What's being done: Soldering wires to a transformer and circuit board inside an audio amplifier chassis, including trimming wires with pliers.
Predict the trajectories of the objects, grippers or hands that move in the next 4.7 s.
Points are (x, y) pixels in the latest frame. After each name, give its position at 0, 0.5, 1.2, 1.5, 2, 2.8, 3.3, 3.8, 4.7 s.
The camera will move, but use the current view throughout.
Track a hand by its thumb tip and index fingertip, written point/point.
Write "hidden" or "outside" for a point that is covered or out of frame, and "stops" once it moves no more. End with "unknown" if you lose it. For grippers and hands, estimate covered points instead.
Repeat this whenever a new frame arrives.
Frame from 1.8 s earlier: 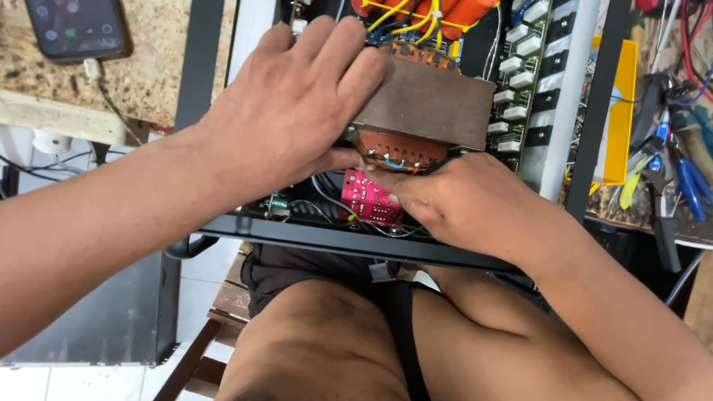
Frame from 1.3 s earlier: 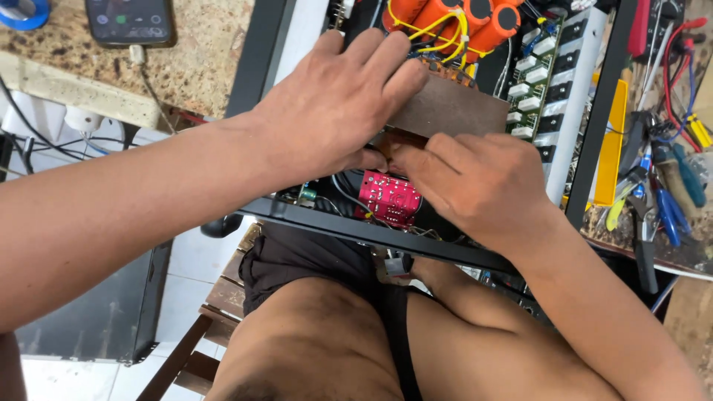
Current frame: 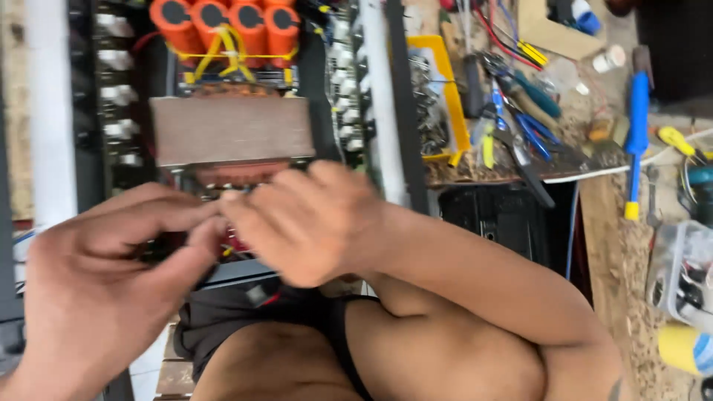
blue-handled cutting pliers: (526, 127) (526, 127) (569, 90) (484, 108) (236, 161) (260, 192) (292, 157) (287, 150) (446, 48)
left hand: (218, 222)/(226, 220) (229, 203)/(234, 201) (192, 182)/(198, 195) (186, 181)/(195, 192) (175, 179)/(186, 186) (185, 183)/(205, 172) (173, 399)/(202, 378) (88, 287)/(103, 290) (34, 400)/(13, 370)
right hand: (228, 220)/(236, 201) (538, 70)/(546, 77) (583, 115)/(572, 121) (377, 160)/(291, 112) (294, 148)/(212, 115) (265, 172)/(261, 158) (267, 156)/(280, 129) (275, 147)/(286, 118) (487, 38)/(478, 15)

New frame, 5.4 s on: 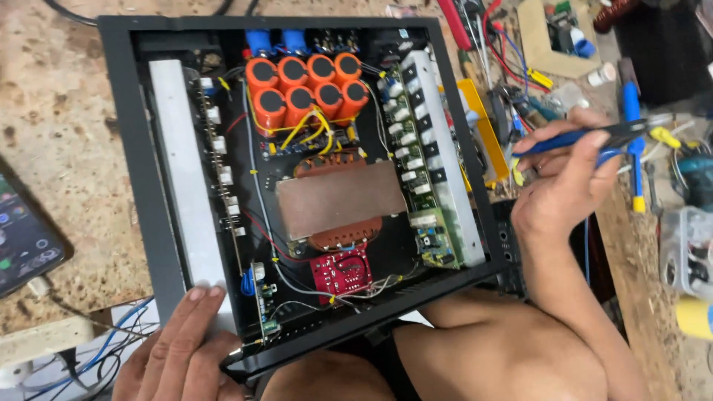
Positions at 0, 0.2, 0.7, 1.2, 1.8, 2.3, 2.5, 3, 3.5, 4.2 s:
blue-handled cutting pliers: (596, 138) (641, 143) (587, 161) (432, 252) (393, 269) (396, 270) (394, 273) (389, 278) (396, 275) (393, 282)
left hand: (214, 360)/(239, 346) (203, 370)/(233, 352) (358, 309)/(335, 262) (363, 296)/(367, 289) (363, 295)/(364, 300) (365, 294)/(358, 285) (359, 295)/(356, 288) (354, 303)/(363, 295) (356, 307)/(367, 295) (355, 301)/(369, 306)
right hand: (597, 135)/(576, 118) (658, 141)/(623, 107) (587, 166)/(536, 142) (445, 236)/(407, 220) (413, 250)/(368, 226) (400, 269)/(373, 245) (385, 285)/(371, 263) (399, 244)/(379, 230) (409, 277)/(361, 244) (398, 281)/(361, 248)

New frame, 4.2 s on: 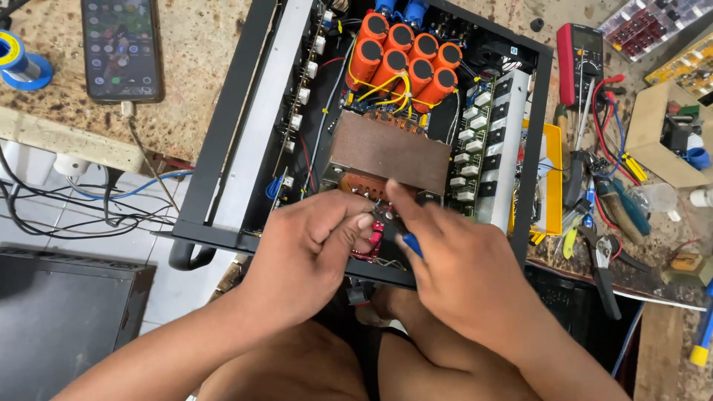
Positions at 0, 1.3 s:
blue-handled cutting pliers: (403, 234) (425, 249)
left hand: (364, 216)/(373, 230) (392, 244)/(380, 249)
right hand: (408, 237)/(390, 187) (412, 257)/(398, 194)

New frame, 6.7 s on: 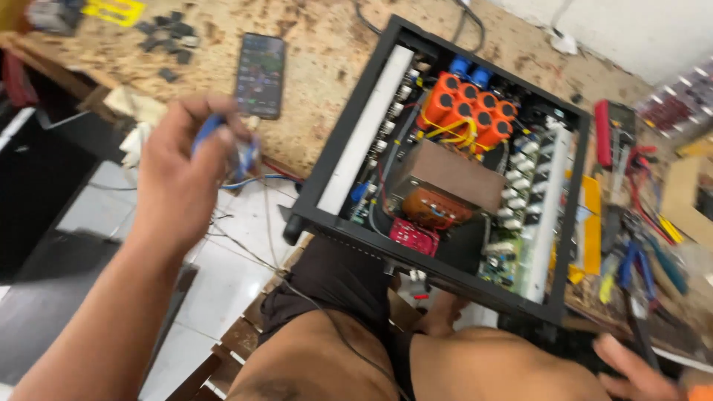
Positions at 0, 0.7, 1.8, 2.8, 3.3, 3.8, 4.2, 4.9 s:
blue solder spool with yellow label: (225, 145) (450, 347) (406, 222) (367, 234) stops
orange-handled soldering iron: hidden (554, 320) (604, 286) (520, 307) (515, 305) stops
left hand: (235, 140)/(239, 119) (481, 345)/(498, 330) (431, 202)/(434, 204) (397, 217)/(393, 219) stops

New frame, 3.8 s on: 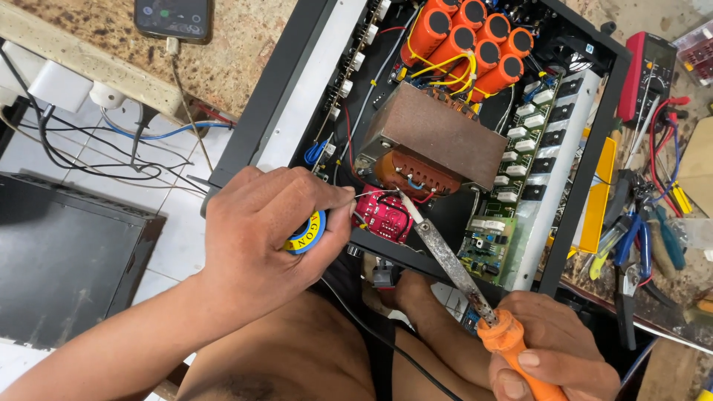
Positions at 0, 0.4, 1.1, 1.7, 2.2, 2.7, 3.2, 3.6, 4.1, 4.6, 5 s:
left hand: (345, 199)/(340, 207) (343, 198)/(336, 206) (346, 201)/(339, 209) (349, 200)/(342, 211) (351, 196)/(345, 213) (350, 194)/(344, 212) (353, 195)/(347, 209) (352, 193)/(348, 210) (357, 194)/(350, 210) (357, 194)/(352, 209) (362, 195)/(358, 208)

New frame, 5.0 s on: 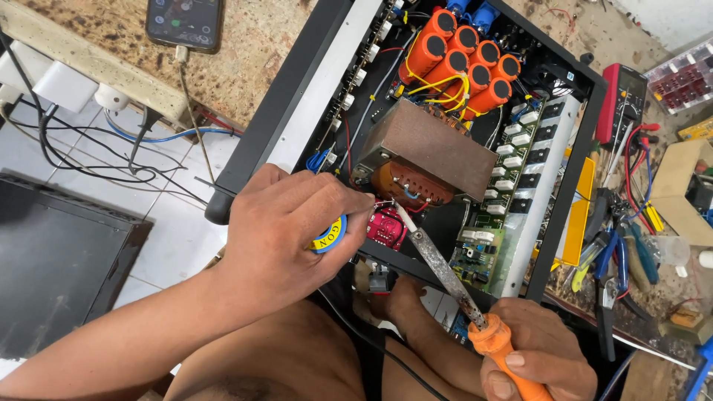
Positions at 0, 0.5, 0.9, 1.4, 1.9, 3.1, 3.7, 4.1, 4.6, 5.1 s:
blue solder spool with yellow label: (329, 234) (333, 236) (339, 237) (340, 235) (346, 233) outside outside stops
orange-handled soldering iron: (487, 332) (488, 333) (489, 334) (488, 332) (487, 331) (514, 325) (543, 319) (558, 326) (543, 322) (503, 307)
left hand: (366, 201)/(362, 212) (369, 204)/(365, 213) (371, 202)/(367, 212) (371, 201)/(366, 212) (377, 198)/(370, 206) outside (377, 228)/(373, 187) (396, 205)/(394, 202) (378, 196)/(369, 199) (375, 192)/(363, 204)
right hand: (500, 352)/(514, 354) (502, 353)/(512, 354) (502, 353)/(511, 353) (500, 351)/(511, 352) (503, 354)/(513, 353) (512, 344)/(534, 319) (571, 340)/(512, 321) (583, 347)/(525, 328) (571, 345)/(527, 313) (511, 343)/(520, 332)

